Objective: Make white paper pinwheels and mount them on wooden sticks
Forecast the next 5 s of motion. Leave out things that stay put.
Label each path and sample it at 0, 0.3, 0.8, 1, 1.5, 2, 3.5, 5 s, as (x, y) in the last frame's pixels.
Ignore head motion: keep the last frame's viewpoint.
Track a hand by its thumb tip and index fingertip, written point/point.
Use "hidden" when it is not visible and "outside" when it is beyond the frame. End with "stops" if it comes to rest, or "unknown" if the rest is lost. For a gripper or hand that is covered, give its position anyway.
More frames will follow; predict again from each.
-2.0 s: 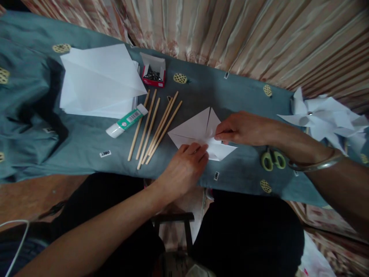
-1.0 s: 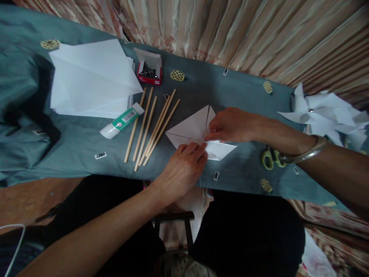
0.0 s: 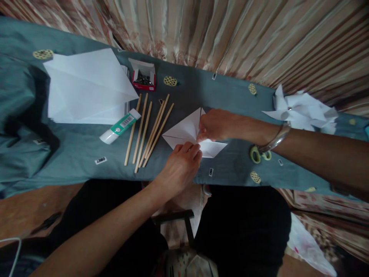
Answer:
right hand: (199, 140)/(206, 138) (200, 139)/(202, 133) (197, 139)/(204, 128) (196, 139)/(204, 126) (205, 136)/(208, 125) (212, 147)/(204, 139) (212, 140)/(204, 136) (212, 144)/(204, 139)

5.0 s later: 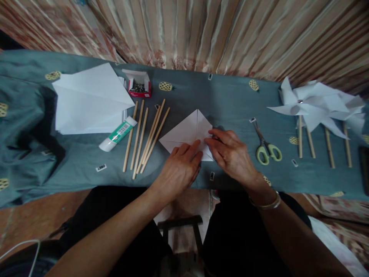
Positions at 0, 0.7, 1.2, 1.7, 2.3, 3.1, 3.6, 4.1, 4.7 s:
left hand: (197, 165)/(200, 156) (198, 163)/(202, 152) (171, 132)/(175, 123) (170, 134)/(171, 124) (189, 122)/(194, 109) (191, 136)/(195, 138) (194, 137)/(196, 141) (195, 139)/(195, 143) (197, 142)/(194, 144)
right hand: (211, 146)/(202, 142) (205, 150)/(195, 142) (197, 152)/(195, 143) (199, 151)/(195, 142) (199, 151)/(194, 146) (201, 151)/(194, 145) stops

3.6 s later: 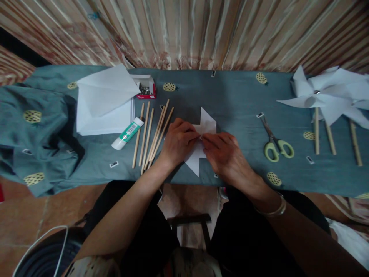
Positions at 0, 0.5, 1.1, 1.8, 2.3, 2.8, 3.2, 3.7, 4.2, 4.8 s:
left hand: (197, 135)/(200, 138) (199, 137)/(199, 140) (201, 139)/(198, 141) (201, 141)/(199, 143) (201, 139)/(199, 142) (200, 137)/(201, 138) (196, 134)/(201, 135) (195, 134)/(200, 135) (186, 131)/(194, 133) (166, 145)/(169, 127)

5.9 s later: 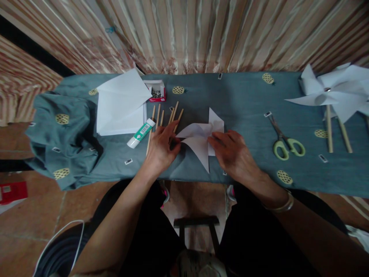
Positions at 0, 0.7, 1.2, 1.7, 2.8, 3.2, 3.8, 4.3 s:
left hand: (176, 143)/(179, 122) (194, 135)/(196, 132) (202, 135)/(204, 134) (195, 135)/(199, 131) (205, 152)/(211, 146) (206, 152)/(213, 145) (203, 151)/(208, 148) (206, 147)/(207, 148)

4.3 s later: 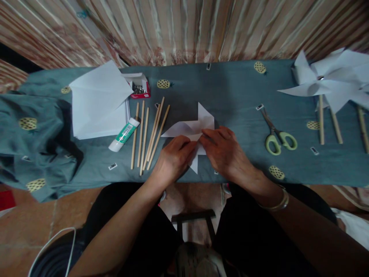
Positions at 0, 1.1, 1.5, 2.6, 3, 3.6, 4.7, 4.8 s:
left hand: (195, 148)/(197, 147) (196, 148)/(198, 143) (195, 147)/(197, 145) (195, 147)/(195, 147) (194, 146)/(194, 148) (190, 145)/(195, 138) (193, 138)/(194, 140) (191, 138)/(191, 140)
right hand: (206, 145)/(198, 142) (205, 145)/(197, 138) (204, 146)/(197, 138) (205, 146)/(198, 136) (205, 146)/(196, 138) (205, 148)/(194, 140) (207, 145)/(199, 135) (207, 145)/(198, 135)

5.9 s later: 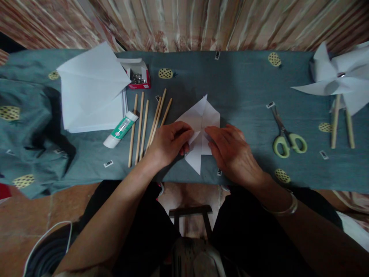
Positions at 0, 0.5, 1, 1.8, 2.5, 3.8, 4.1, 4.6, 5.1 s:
white paper square with diagonal cuts: (201, 132) (201, 132) (201, 131) (200, 132) (201, 133) (204, 148) (206, 149) (207, 152) (203, 150)
left hand: (193, 133)/(193, 138) (193, 137)/(195, 138) (196, 137)/(195, 133) (182, 136)/(191, 132) (182, 143)/(182, 127) (200, 172)/(196, 147) (196, 171)/(200, 164) (208, 174)/(211, 169) (202, 177)/(209, 175)
right hand: (211, 144)/(203, 132) (210, 144)/(203, 132) (210, 144)/(203, 133) (210, 144)/(202, 132) (213, 143)/(204, 132) (201, 179)/(200, 162) (215, 177)/(209, 172) (219, 177)/(214, 178) (213, 183)/(207, 179)

